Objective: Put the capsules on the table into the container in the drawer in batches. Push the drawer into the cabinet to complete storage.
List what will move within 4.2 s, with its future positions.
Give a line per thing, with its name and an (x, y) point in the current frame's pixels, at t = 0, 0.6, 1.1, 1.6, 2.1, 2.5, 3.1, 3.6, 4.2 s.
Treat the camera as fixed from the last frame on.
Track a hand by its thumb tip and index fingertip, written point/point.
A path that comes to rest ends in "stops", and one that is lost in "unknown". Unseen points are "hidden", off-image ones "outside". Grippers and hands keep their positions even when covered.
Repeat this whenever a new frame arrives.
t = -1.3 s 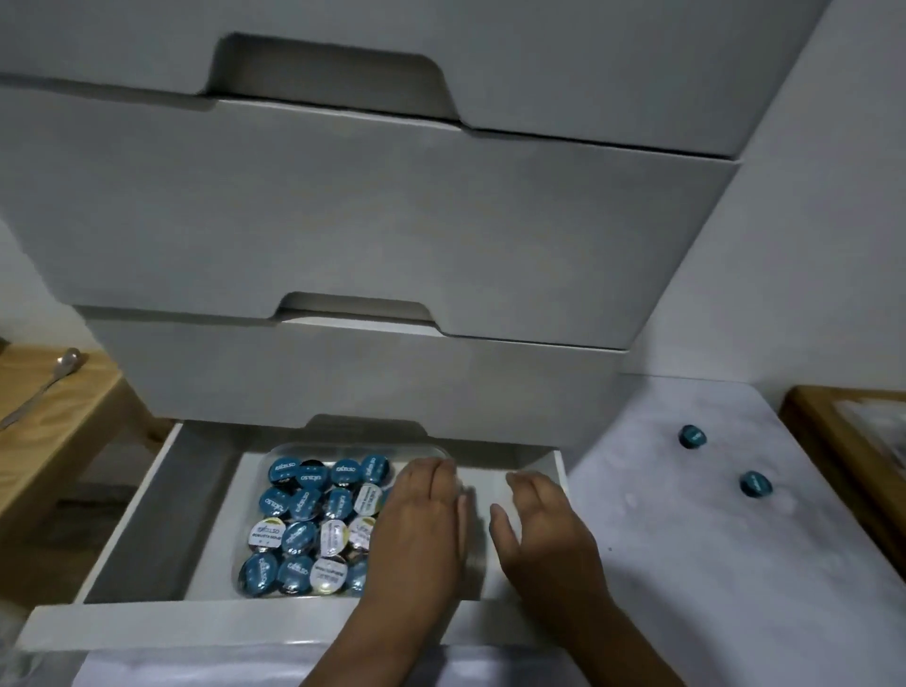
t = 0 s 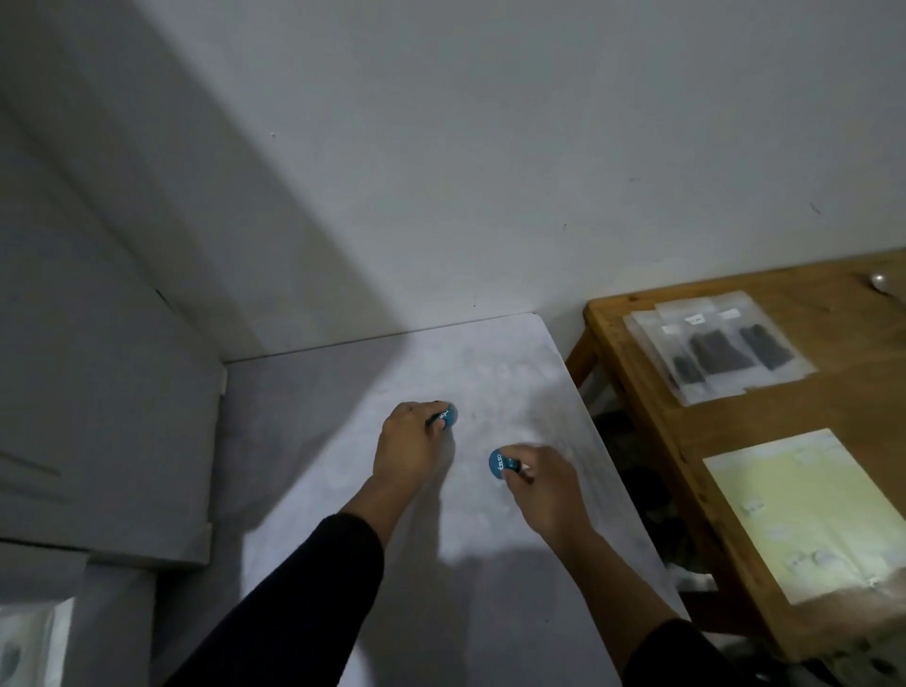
teal-lidded capsule: (446, 415) (432, 441) (259, 561) outside outside outside outside outside outside
teal-lidded capsule: (503, 463) (479, 463) (323, 582) outside outside outside outside outside outside
left hand: (434, 423)/(447, 410) (420, 444)/(427, 431) (278, 538)/(269, 529) outside outside outside outside outside outside
right hand: (502, 463)/(505, 443) (493, 468)/(493, 455) (379, 569)/(382, 549) outside outside outside outside outside outside

